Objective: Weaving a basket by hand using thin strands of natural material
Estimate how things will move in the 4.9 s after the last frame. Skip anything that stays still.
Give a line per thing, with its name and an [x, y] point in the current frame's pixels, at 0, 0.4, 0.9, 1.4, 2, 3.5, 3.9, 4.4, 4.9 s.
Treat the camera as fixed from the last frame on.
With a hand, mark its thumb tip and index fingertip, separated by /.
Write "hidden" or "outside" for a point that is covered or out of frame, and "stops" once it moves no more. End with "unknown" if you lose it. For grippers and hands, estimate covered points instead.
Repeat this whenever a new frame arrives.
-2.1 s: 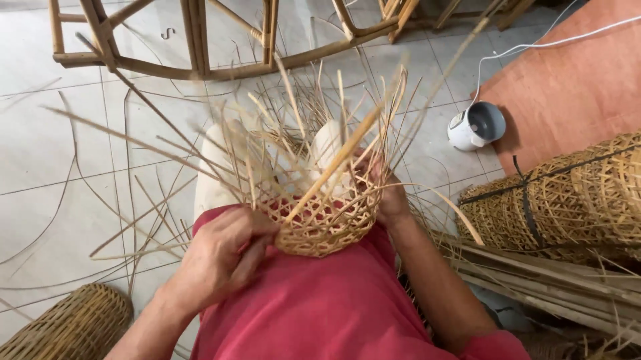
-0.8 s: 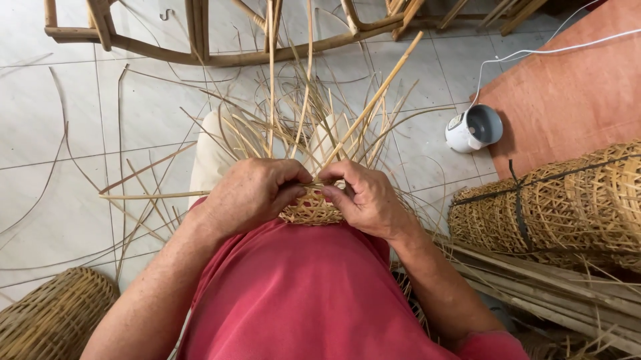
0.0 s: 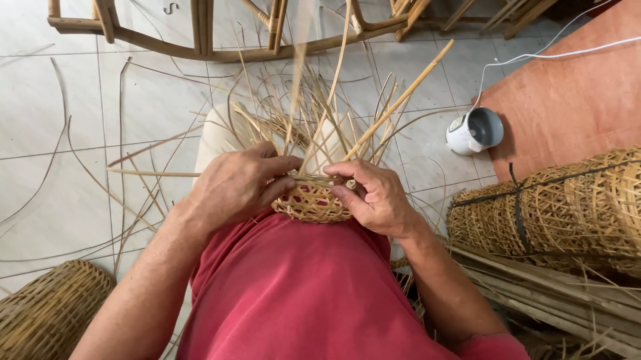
partly woven basket: [312, 192] [318, 194] [316, 197] [320, 194] [327, 199] [320, 200] [319, 195] stops
left hand: [295, 179]/[302, 161] [303, 179]/[308, 164] [306, 187]/[308, 174] [307, 180]/[312, 162] [320, 183]/[337, 179] [304, 184]/[302, 181] [274, 198]/[288, 200] [252, 238]/[263, 228] [293, 87]/[298, 99]
right hand: [332, 185]/[325, 169] [358, 192]/[345, 169] [328, 194]/[310, 168] [336, 195]/[331, 186] [333, 193]/[326, 190] [333, 197]/[330, 194] [331, 196]/[331, 192] [330, 193]/[323, 190] [329, 196]/[328, 194]

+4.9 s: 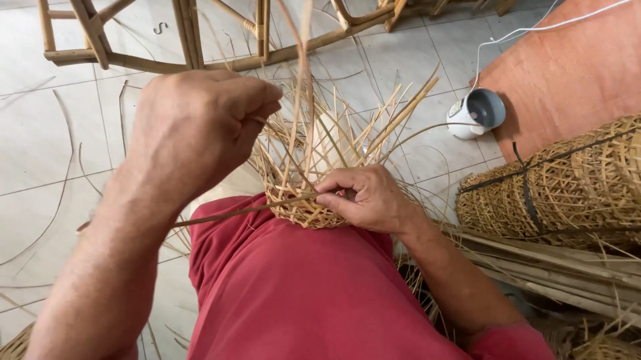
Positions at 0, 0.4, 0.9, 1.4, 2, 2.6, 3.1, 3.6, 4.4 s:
partly woven basket: [306, 197] [304, 198] [314, 199] stops
left hand: [262, 97]/[268, 109] [266, 197]/[270, 179] [310, 193]/[296, 190] [305, 215]/[322, 207] [302, 197]/[299, 190] [301, 202]/[311, 195] [301, 193]/[297, 192] [298, 192]/[296, 196] [301, 196]/[302, 195]
right hand: [317, 199]/[317, 197] [314, 195]/[315, 197] [319, 192]/[312, 193] [319, 192]/[319, 195] [323, 190]/[318, 191] [319, 194]/[318, 196] [313, 184]/[309, 187] [326, 192]/[311, 171] [328, 185]/[328, 179]

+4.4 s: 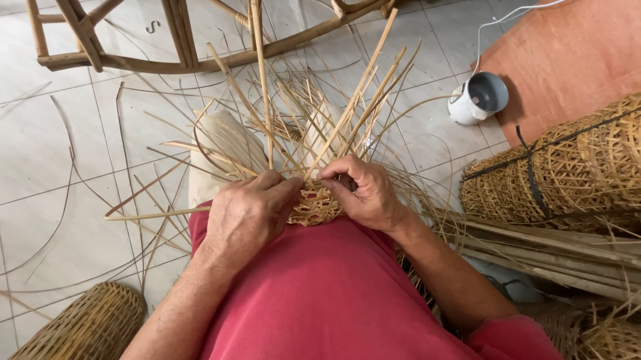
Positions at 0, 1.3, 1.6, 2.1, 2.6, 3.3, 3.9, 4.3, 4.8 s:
left hand: [295, 193]/[297, 192] [296, 184]/[295, 187] [290, 189]/[296, 189] [284, 200]/[299, 182] [267, 193]/[279, 185] [305, 186]/[301, 168] [286, 185]/[263, 181] [280, 197]/[291, 196] [242, 260]/[242, 245]
right hand: [323, 180]/[322, 174] [335, 195]/[282, 149] [320, 195]/[297, 177] [308, 193]/[307, 194] [313, 191]/[306, 195] [308, 192]/[327, 194] [306, 195]/[320, 202] [313, 198]/[313, 203] [312, 193]/[326, 205]

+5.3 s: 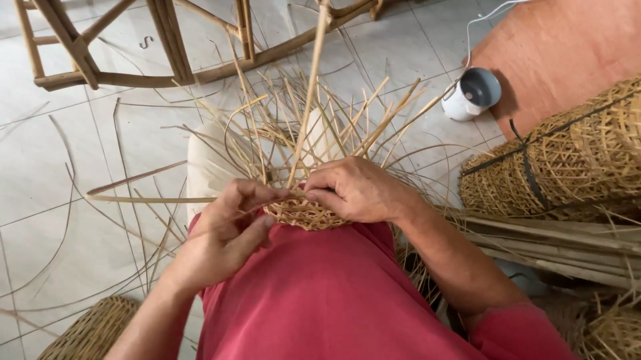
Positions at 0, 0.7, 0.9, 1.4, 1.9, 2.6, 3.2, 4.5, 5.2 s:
partly woven basket: [303, 200] [305, 203] [308, 201] [304, 200] [306, 200] [314, 198] [316, 201] [317, 199] [311, 202]
left hand: [268, 218]/[269, 204] [290, 192]/[291, 195] [294, 191]/[296, 189] [292, 179]/[288, 180] [304, 188]/[291, 188] [303, 203]/[302, 180] [302, 208]/[304, 193] [303, 213]/[307, 181] [303, 207]/[308, 184]
right hand: [307, 196]/[314, 202] [308, 188]/[304, 197] [312, 191]/[305, 199] [302, 193]/[308, 200] [301, 192]/[310, 201] [317, 186]/[321, 197] [313, 188]/[317, 199] [321, 214]/[309, 185] [322, 209]/[309, 191]

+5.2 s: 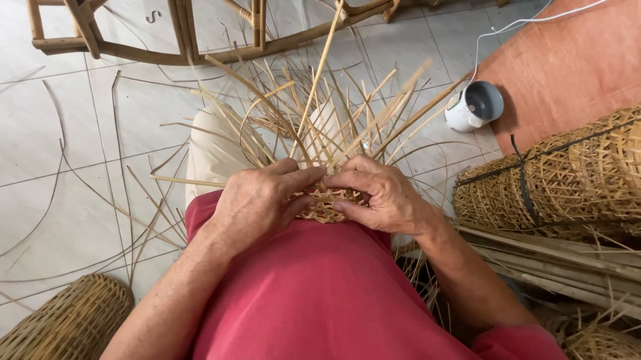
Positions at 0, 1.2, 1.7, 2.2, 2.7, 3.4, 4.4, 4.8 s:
partly woven basket: [322, 195] [329, 190] [324, 182] [331, 159] [326, 151] [337, 159] [327, 186] [335, 188]
left hand: [313, 200]/[320, 177] [308, 187]/[321, 168] [304, 194]/[315, 172] [299, 218]/[353, 241] [304, 229]/[339, 233] [297, 228]/[325, 209] [322, 174]/[334, 160] [333, 184]/[346, 171]
right hand: [333, 203]/[323, 184] [342, 232]/[321, 203] [366, 183]/[369, 149] [409, 174]/[403, 157] [398, 174]/[390, 166] [394, 183]/[392, 175] [341, 183]/[334, 170] [351, 187]/[350, 179]

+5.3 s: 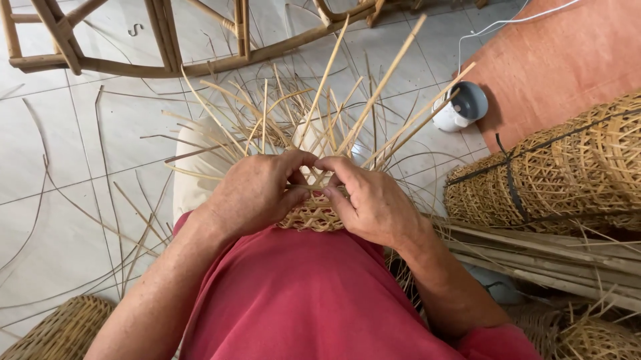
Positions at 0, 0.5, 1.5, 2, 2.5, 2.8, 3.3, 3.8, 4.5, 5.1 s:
left hand: [305, 191]/[314, 166] [308, 191]/[316, 168] [309, 196]/[321, 139] [318, 202]/[325, 127] [304, 193]/[319, 158] [305, 188]/[314, 159] [281, 212]/[281, 190] [298, 208]/[299, 191] [292, 187]/[299, 185] [282, 191]/[292, 166]
right hand: [326, 185]/[316, 163] [332, 193]/[322, 170] [352, 189]/[317, 167] [338, 201]/[314, 171] [324, 193]/[313, 197] [322, 195]/[320, 199] [323, 189]/[320, 201] [321, 188]/[316, 199] [315, 191]/[312, 199] [311, 184]/[302, 192]

